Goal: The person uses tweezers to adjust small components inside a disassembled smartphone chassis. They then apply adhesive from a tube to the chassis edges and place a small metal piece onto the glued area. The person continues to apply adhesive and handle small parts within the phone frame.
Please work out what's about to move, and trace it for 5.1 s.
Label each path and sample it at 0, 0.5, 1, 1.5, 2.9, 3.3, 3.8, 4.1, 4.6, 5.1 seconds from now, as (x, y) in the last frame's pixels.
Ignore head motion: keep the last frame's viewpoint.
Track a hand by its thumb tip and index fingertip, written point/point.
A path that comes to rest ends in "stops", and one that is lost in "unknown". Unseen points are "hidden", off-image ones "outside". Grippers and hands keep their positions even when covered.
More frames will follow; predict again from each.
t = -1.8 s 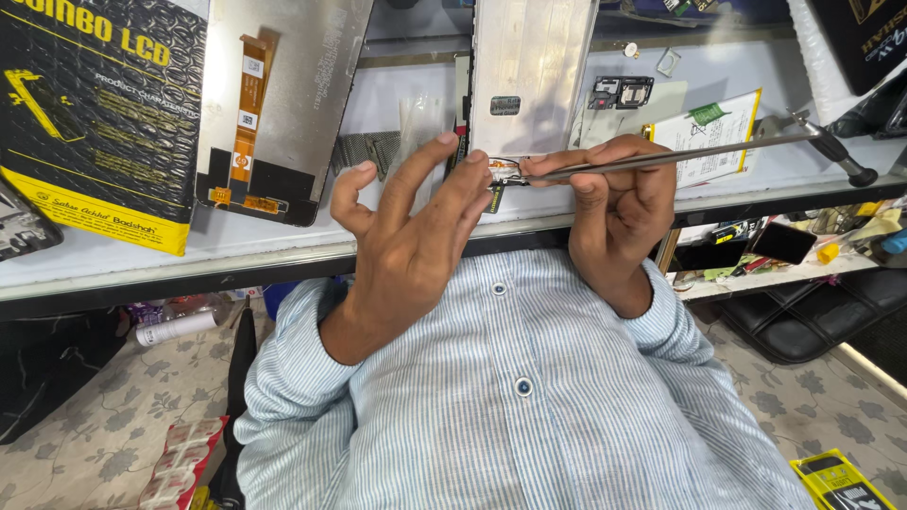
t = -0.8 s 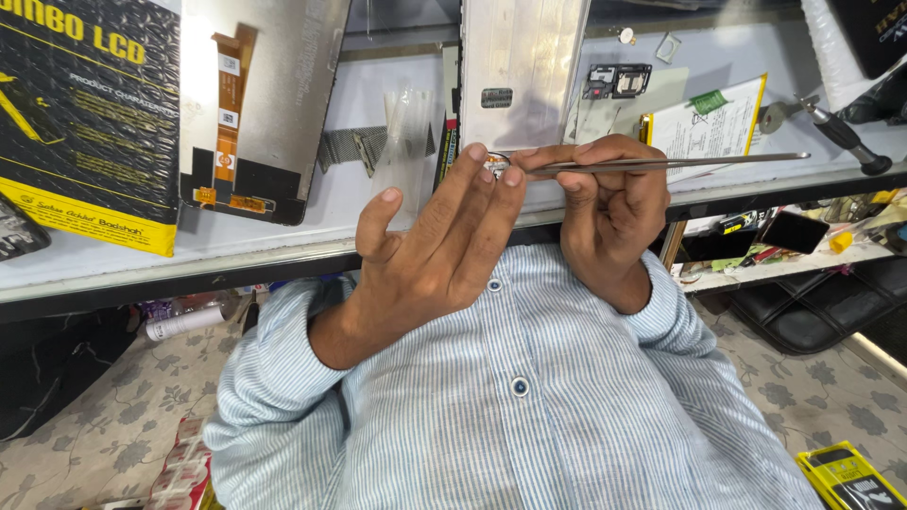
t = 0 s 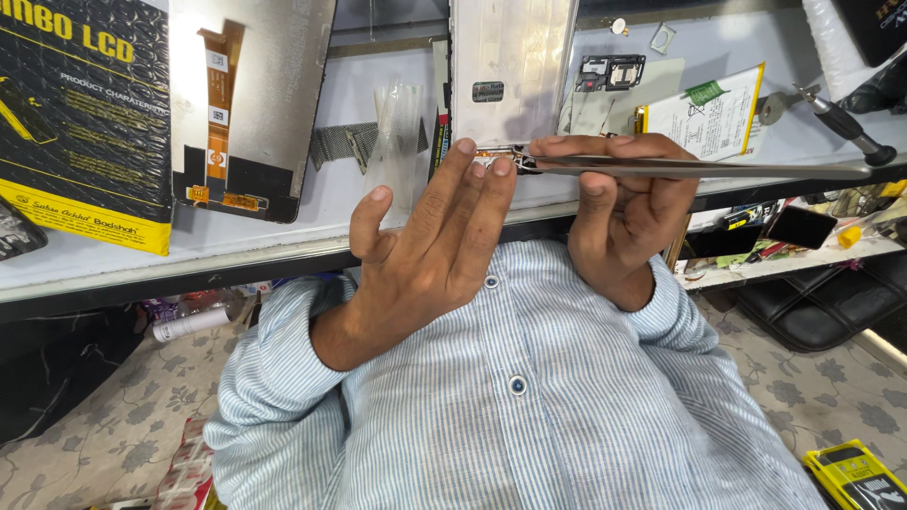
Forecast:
long metal curved tweezers: (692, 169) (686, 146) (704, 138) (722, 186) (659, 161) (660, 162) (662, 158) (660, 156) (685, 167) (686, 163)
left hand: (481, 188)/(503, 168) (472, 192)/(493, 164) (467, 189)/(481, 161) (477, 186)/(460, 166) (470, 188)/(493, 162) (465, 187)/(479, 155) (484, 197)/(490, 174) (480, 198)/(483, 180) (499, 187)/(517, 168) (480, 192)/(481, 170)
right hand: (593, 169)/(619, 144) (585, 164)/(606, 129) (657, 165)/(647, 161) (605, 188)/(655, 169) (563, 165)/(596, 146) (564, 165)/(597, 146) (565, 163)/(601, 143) (566, 161)/(599, 140) (587, 174)/(620, 155) (588, 174)/(618, 153)

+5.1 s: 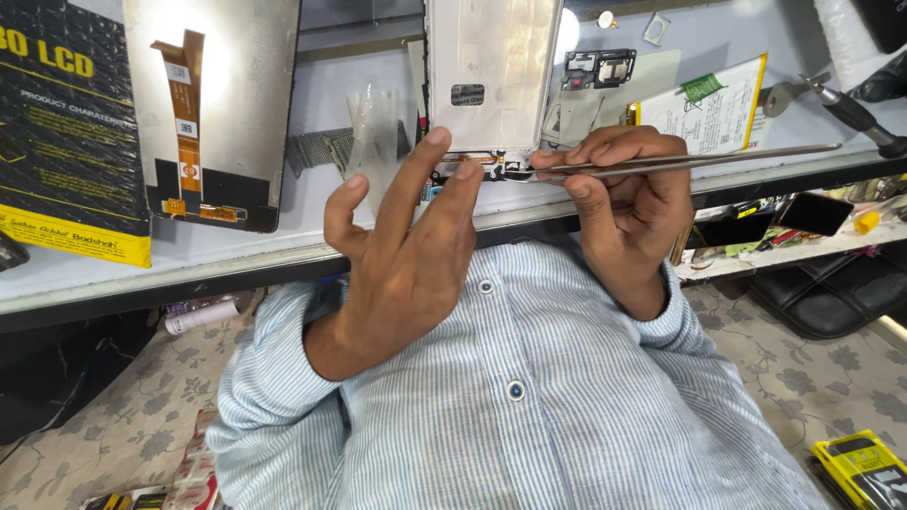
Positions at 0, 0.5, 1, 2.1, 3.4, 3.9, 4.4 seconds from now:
long metal curved tweezers: (677, 162) (676, 161) (678, 160) (593, 219) (571, 229) (566, 239) (563, 240)
left hand: (466, 195)/(462, 174) (480, 192)/(490, 172) (511, 194)/(520, 173) (447, 193)/(411, 162) stops
right hand: (576, 174)/(607, 151) (573, 173)/(604, 151) (575, 172)/(607, 151) (494, 185)/(528, 168) (480, 193)/(510, 178) (468, 202)/(500, 181) (468, 210)/(493, 188)

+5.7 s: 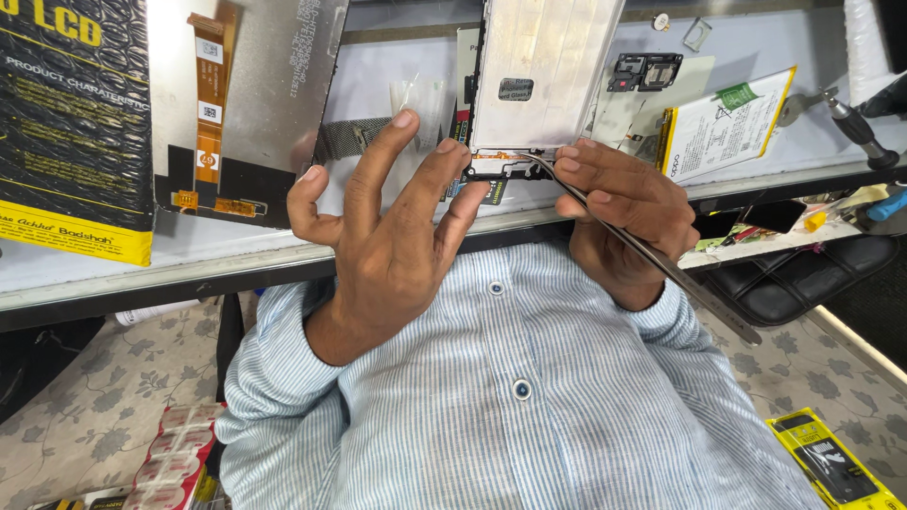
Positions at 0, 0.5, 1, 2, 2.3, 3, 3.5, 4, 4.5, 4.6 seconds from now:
long metal curved tweezers: (645, 248) (686, 250) (660, 253) (640, 250) (639, 251) (644, 251) stops
left hand: (480, 191)/(451, 154) (481, 190)/(450, 155) (488, 192)/(467, 122) (500, 178)/(481, 115) (500, 178)/(480, 112) (498, 179)/(479, 111) (496, 180)/(476, 111) (499, 173)/(479, 105) stops
right hand: (550, 198)/(592, 188) (577, 225)/(615, 195) (543, 236)/(587, 196) (538, 218)/(584, 199) (542, 215)/(584, 198) (546, 215)/(590, 198) (550, 218)/(594, 192) (549, 216)/(589, 196) stops

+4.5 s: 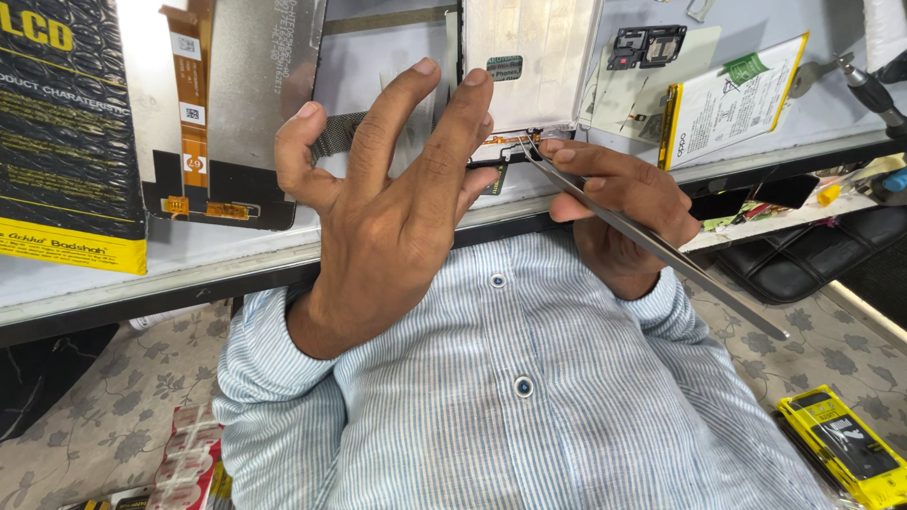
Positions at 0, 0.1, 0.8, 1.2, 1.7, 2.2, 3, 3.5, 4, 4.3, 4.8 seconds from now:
long metal curved tweezers: (652, 242) (651, 245) (660, 246) (637, 244) (639, 240) (638, 242) (629, 244) (621, 240) (625, 242) (637, 237) (637, 243)
right hand: (553, 211)/(594, 186) (551, 210)/(594, 188) (548, 213)/(590, 184) (531, 214)/(576, 191) (531, 203)/(570, 179) (533, 204)/(580, 188) (527, 205)/(574, 186) (522, 202)/(565, 182) (532, 199)/(567, 183) (541, 189)/(578, 180) (545, 194)/(586, 183)

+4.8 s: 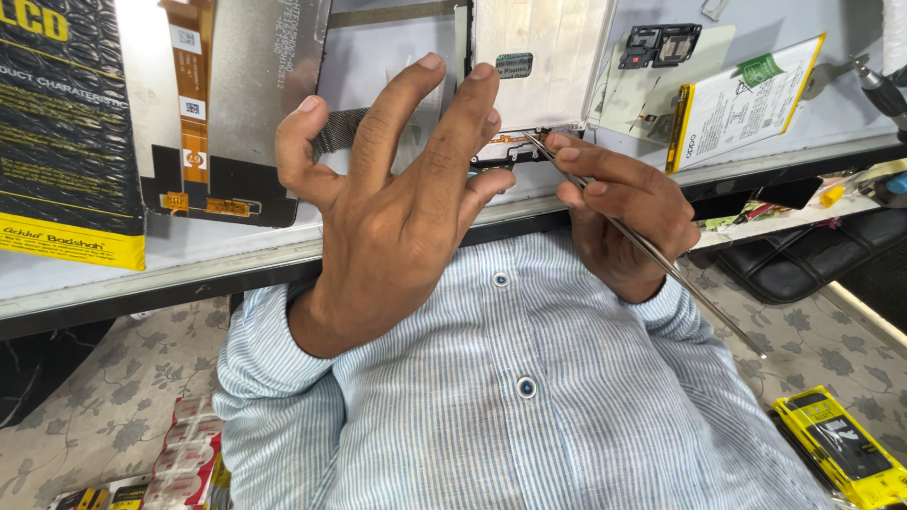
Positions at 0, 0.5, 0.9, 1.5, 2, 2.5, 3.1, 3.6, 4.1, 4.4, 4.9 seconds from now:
long metal curved tweezers: (646, 246) (646, 245) (642, 245) (638, 250) (658, 249) (653, 244) (632, 241) (635, 244) (644, 234) (648, 231) (680, 203)
left hand: (507, 176)/(473, 88) (497, 152)/(474, 82) (492, 134)/(485, 83) (474, 128)/(480, 74) stops
right hand: (553, 194)/(596, 184) (557, 196)/(595, 182) (558, 197)/(594, 186) (561, 204)/(589, 195) (572, 204)/(612, 192) (556, 192)/(580, 178) (546, 201)/(569, 178) (548, 205)/(573, 178) (550, 200)/(578, 179) (549, 202)/(575, 176) (564, 169)/(611, 157)

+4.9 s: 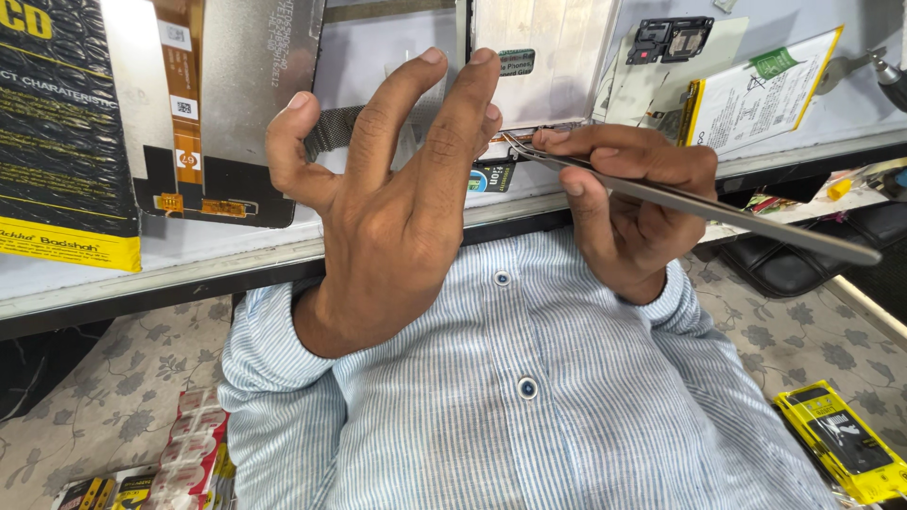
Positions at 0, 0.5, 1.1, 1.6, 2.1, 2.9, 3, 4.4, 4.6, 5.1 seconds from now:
long metal curved tweezers: (692, 205) (714, 194) (693, 205) (672, 223) (660, 232) (662, 238) (662, 237) (661, 247) (666, 248) (668, 252)
left hand: (473, 130)/(479, 75) (474, 132)/(481, 77) (479, 134)/(472, 80) (487, 132)/(473, 77) (491, 137)/(472, 78) (494, 126)/(486, 71) stops
right hand: (570, 167)/(619, 156) (585, 156)/(624, 148) (588, 163)/(629, 161) (575, 178)/(608, 165) (568, 183)/(600, 172) (571, 184)/(616, 180) (572, 184)/(618, 177) (571, 186)/(605, 183) (580, 187)/(613, 179) (582, 182)/(614, 183)

